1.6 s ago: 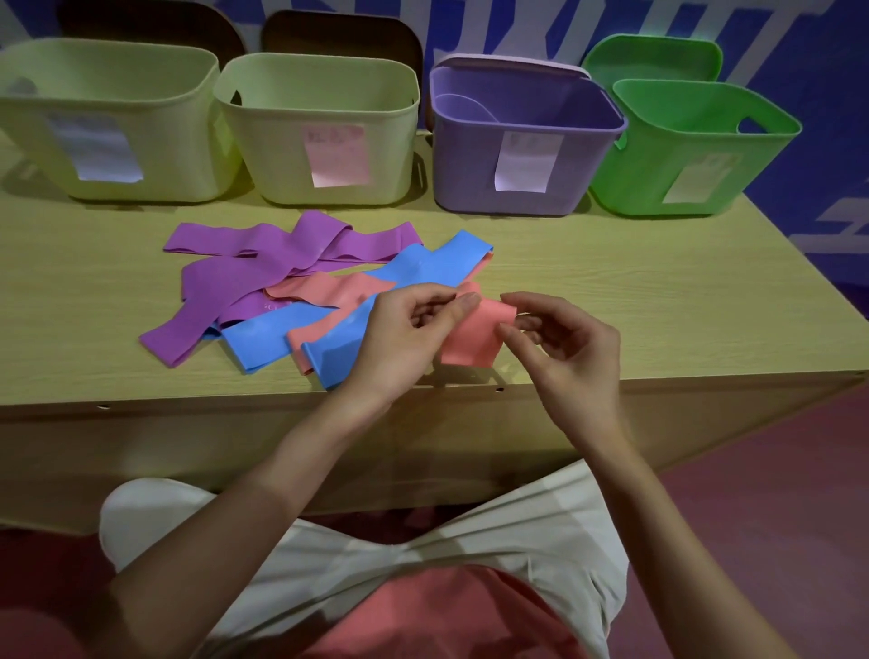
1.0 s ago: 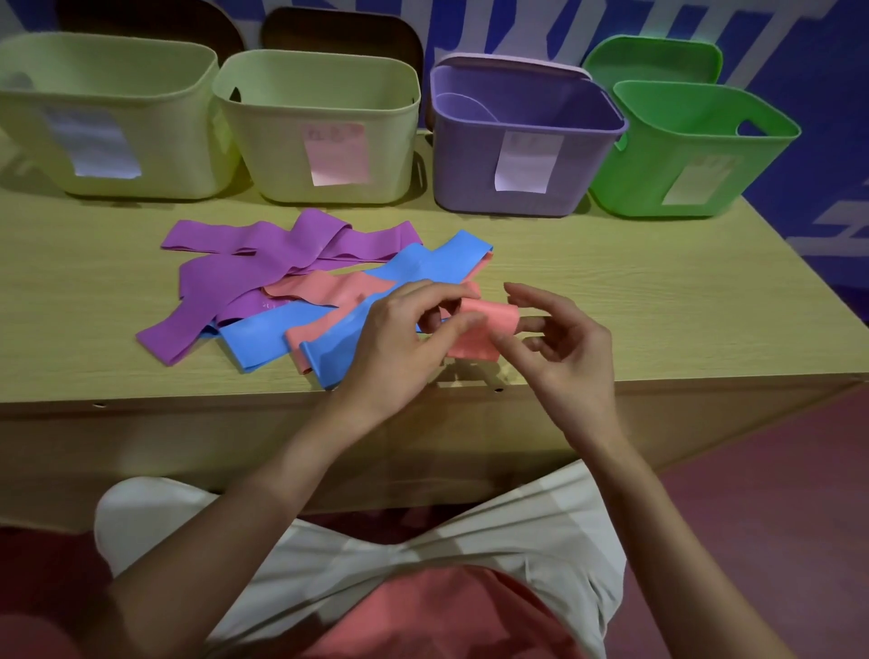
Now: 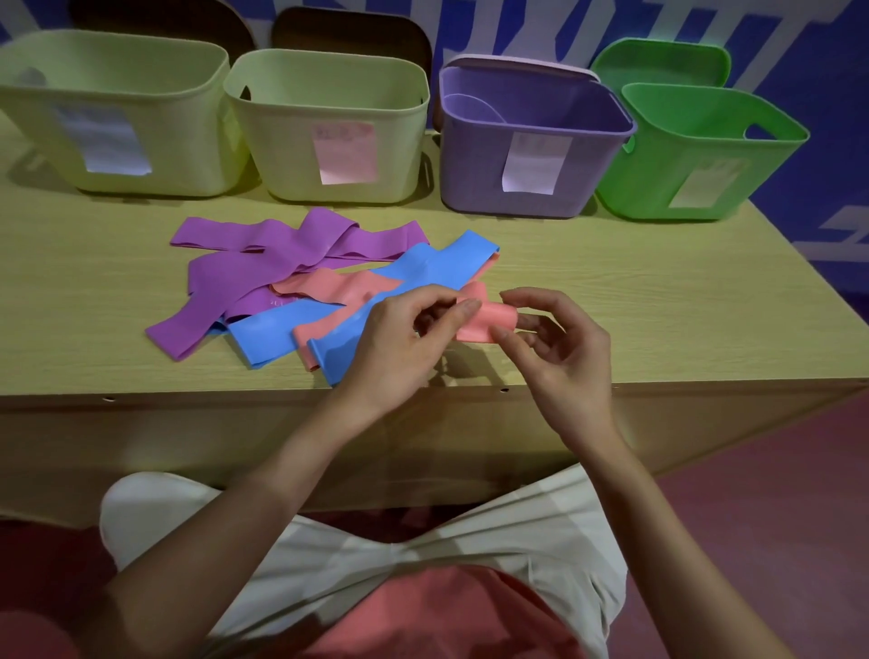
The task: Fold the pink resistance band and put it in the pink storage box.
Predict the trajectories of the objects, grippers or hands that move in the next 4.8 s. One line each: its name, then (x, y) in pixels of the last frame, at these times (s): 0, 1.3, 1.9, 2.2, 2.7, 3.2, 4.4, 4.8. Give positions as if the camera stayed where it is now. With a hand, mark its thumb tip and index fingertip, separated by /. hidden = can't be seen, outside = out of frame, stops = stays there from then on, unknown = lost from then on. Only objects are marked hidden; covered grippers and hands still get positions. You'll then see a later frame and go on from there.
pink resistance band: (486, 321) (412, 287) (371, 228) (357, 165) (318, 19) (360, 126) (386, 137) hidden
left hand: (473, 300)/(471, 313) (408, 308)/(401, 282) (371, 252)/(356, 234) (358, 191)/(329, 168) (289, 46)/(285, 50) (277, 78)/(273, 69) (260, 61)/(267, 48) (254, 78)/(258, 57)
right hand: (495, 329)/(503, 302) (423, 293)/(428, 254) (381, 234)/(374, 217) (366, 169)/(362, 143) (319, 13)/(324, 14) (361, 128)/(362, 129) (377, 107)/(388, 125) (340, 30)/(359, 51)

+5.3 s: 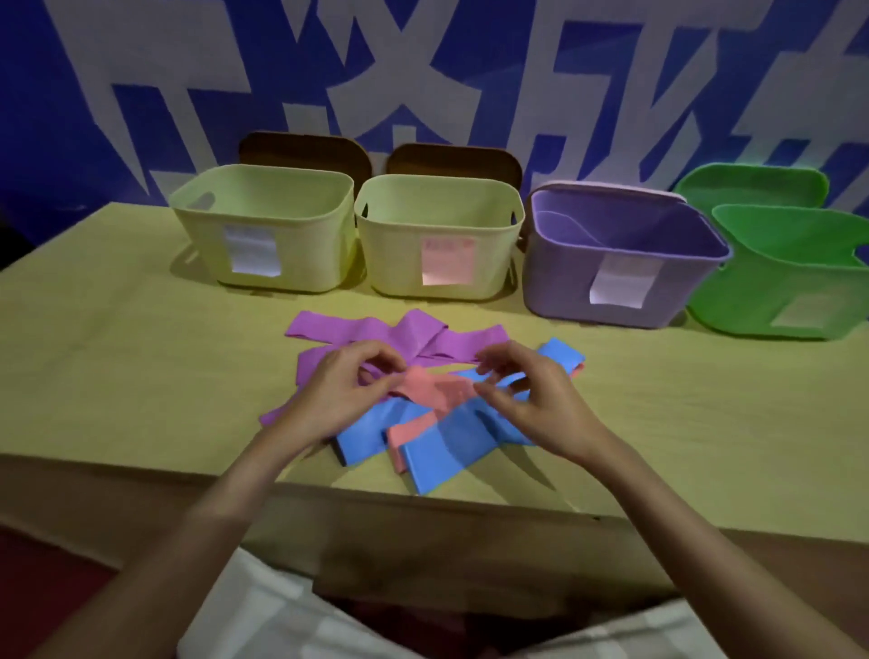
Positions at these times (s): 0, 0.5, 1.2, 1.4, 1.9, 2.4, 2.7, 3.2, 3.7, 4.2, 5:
pink resistance band: (437, 414) (437, 414) (464, 406) (457, 413) (471, 334) (456, 309) (449, 333) (511, 357) (623, 392) (620, 393) (628, 393)
blue resistance band: (482, 419) (519, 385) (520, 349) (525, 354) stops
left hand: (399, 379)/(406, 369) (380, 401)/(389, 395) (388, 447)/(408, 427) (404, 452)/(410, 435) (419, 319)/(430, 320) (366, 260)/(382, 258) (343, 294)/(344, 291) (395, 364)/(399, 325) (592, 464)/(605, 467) (601, 470)/(608, 476) (574, 464)/(577, 454)
right hand: (474, 384)/(475, 364) (440, 418)/(449, 389) (426, 313)/(421, 290) (448, 359)/(431, 346) (489, 397)/(495, 357) (532, 352)/(524, 356) (540, 368)/(537, 349) (628, 336)/(634, 339) (662, 321)/(669, 321) (672, 326)/(686, 327) (642, 469)/(611, 451)

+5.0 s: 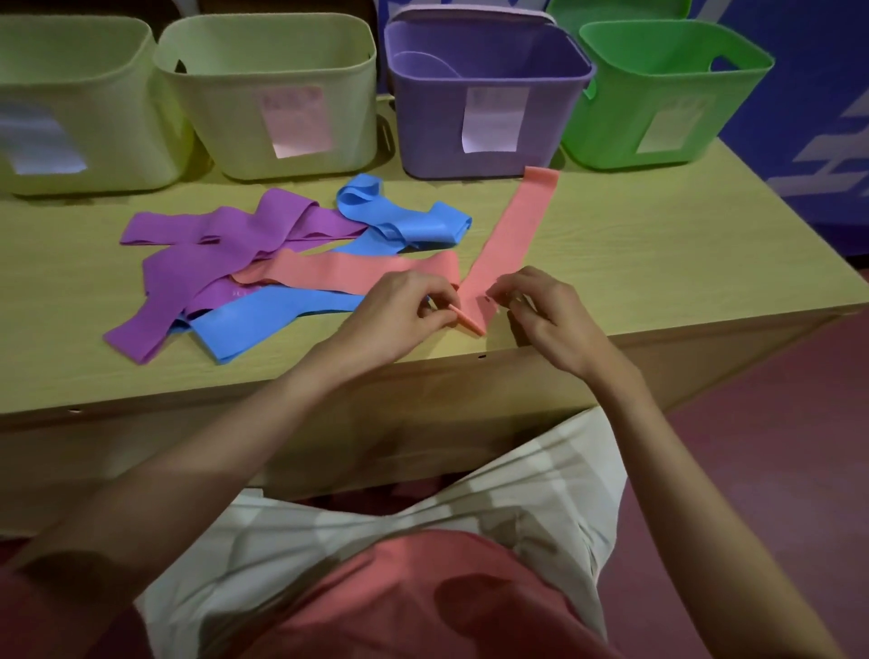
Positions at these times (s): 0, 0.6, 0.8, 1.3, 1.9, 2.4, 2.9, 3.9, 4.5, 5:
left hand: (455, 313)/(459, 303) (468, 319)/(472, 314) (469, 338)/(473, 315) (472, 332)/(466, 326) (470, 328)/(473, 328) (470, 320)/(471, 325) (470, 325)/(467, 326) (471, 318)/(464, 318) (478, 324)/(474, 315) (475, 321)/(472, 311)
right hand: (519, 304)/(492, 296) (502, 334)/(503, 322) (499, 344)/(500, 333) (488, 345)/(498, 334) (497, 343)/(495, 342) (495, 336)/(499, 339) (492, 340)/(495, 335) (499, 322)/(504, 322) (507, 329)/(505, 327) (498, 329)/(503, 323)

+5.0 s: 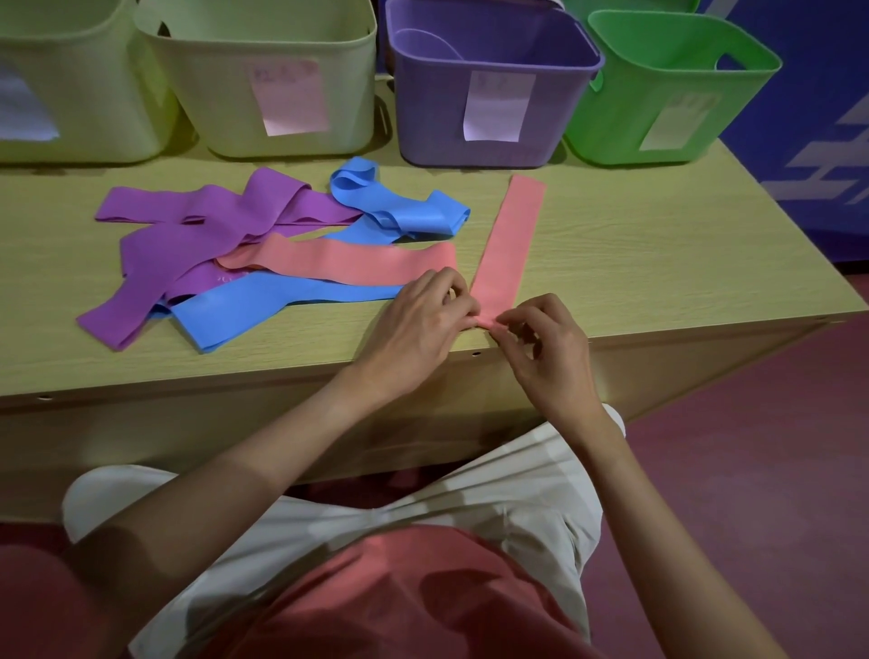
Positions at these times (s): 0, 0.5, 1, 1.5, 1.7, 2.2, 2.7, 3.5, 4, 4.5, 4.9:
pink resistance band: (506, 249) (506, 250) (477, 272) (462, 217) (432, 211) (388, 191) (344, 222) (366, 238) (349, 237) (351, 243) (376, 237)
left hand: (471, 319)/(468, 309) (473, 311)/(468, 305) (457, 255)/(458, 254) (433, 147)/(442, 150) (394, 133)/(404, 139) (331, 91)/(341, 92) (314, 84)/(323, 73) (323, 115)/(339, 88) (308, 114)/(317, 76) (324, 123)/(350, 110) (345, 130)/(357, 118)
right hand: (495, 328)/(500, 322) (500, 319)/(499, 317) (497, 276)/(493, 263) (496, 161)/(488, 154) (447, 158)/(447, 136) (402, 126)/(399, 99) (372, 121)/(373, 65) (384, 147)/(385, 109) (369, 152)/(373, 102) (379, 154)/(385, 112) (389, 148)/(394, 112)

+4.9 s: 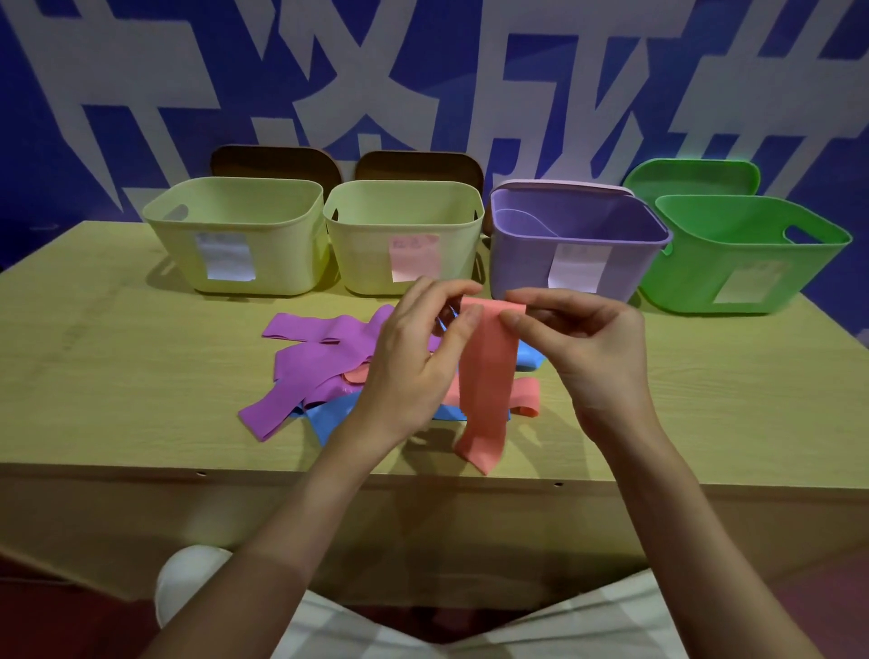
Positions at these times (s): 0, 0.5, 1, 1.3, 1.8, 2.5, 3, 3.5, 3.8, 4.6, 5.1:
pink resistance band: (487, 378) (469, 371) (459, 375) (466, 377) (474, 368) (448, 368) (456, 363) (454, 360) (450, 358) (453, 366) (470, 362)
left hand: (474, 304)/(481, 294) (469, 303)/(479, 291) (477, 316)/(472, 302) (476, 328)/(485, 302) (478, 310)/(483, 294) (467, 314)/(471, 287) (463, 304)/(459, 292) (460, 306)/(462, 287) (454, 302)/(460, 294) (454, 303)/(461, 301) (455, 306)/(458, 313)
right hand: (504, 317)/(510, 294) (495, 321)/(500, 290) (506, 331)/(502, 307) (508, 334)/(508, 308) (499, 321)/(501, 295) (496, 315)/(490, 301) (487, 323)/(488, 297) (493, 318)/(489, 290) (479, 324)/(484, 294) (482, 334)/(487, 305) (486, 332)/(488, 303)

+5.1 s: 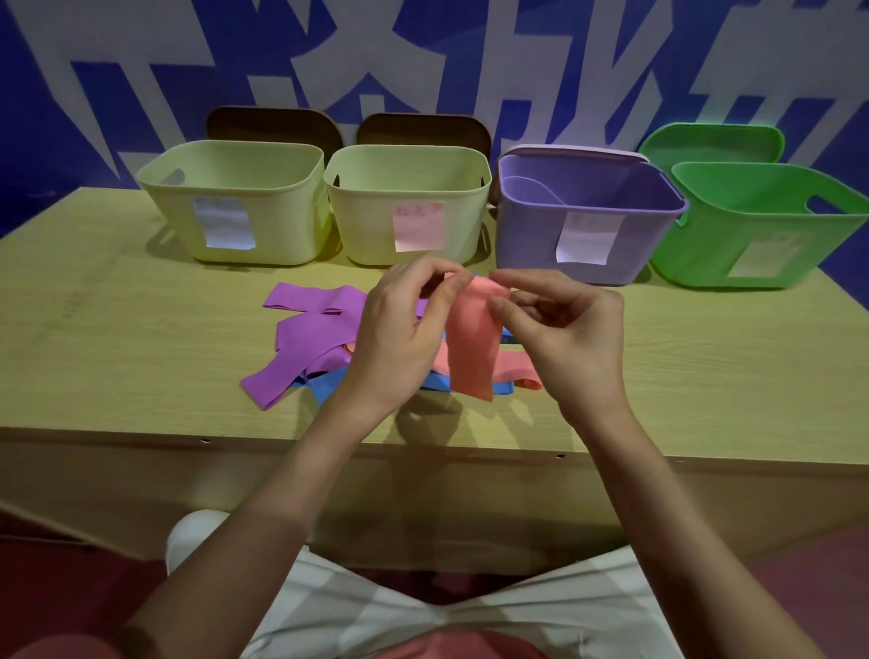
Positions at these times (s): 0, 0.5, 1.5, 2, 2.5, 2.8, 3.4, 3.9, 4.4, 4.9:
pink resistance band: (474, 332) (461, 341) (461, 331) (467, 323) (458, 335) stops
left hand: (460, 272)/(463, 281) (452, 268)/(457, 289) (467, 278)/(476, 273) (450, 269)/(459, 276) (432, 266)/(433, 300) (435, 267)/(435, 314) (431, 266)/(422, 318) (428, 268)/(424, 310) (430, 275)/(426, 320) (427, 271)/(430, 306)
right hand: (492, 301)/(495, 270) (490, 296)/(481, 277) (492, 301)/(491, 276) (494, 289)/(485, 278) (472, 311)/(473, 288) (473, 310)/(477, 287) (467, 323)/(471, 290) (469, 321)/(470, 299) (466, 330)/(467, 308) (467, 324)/(470, 308)

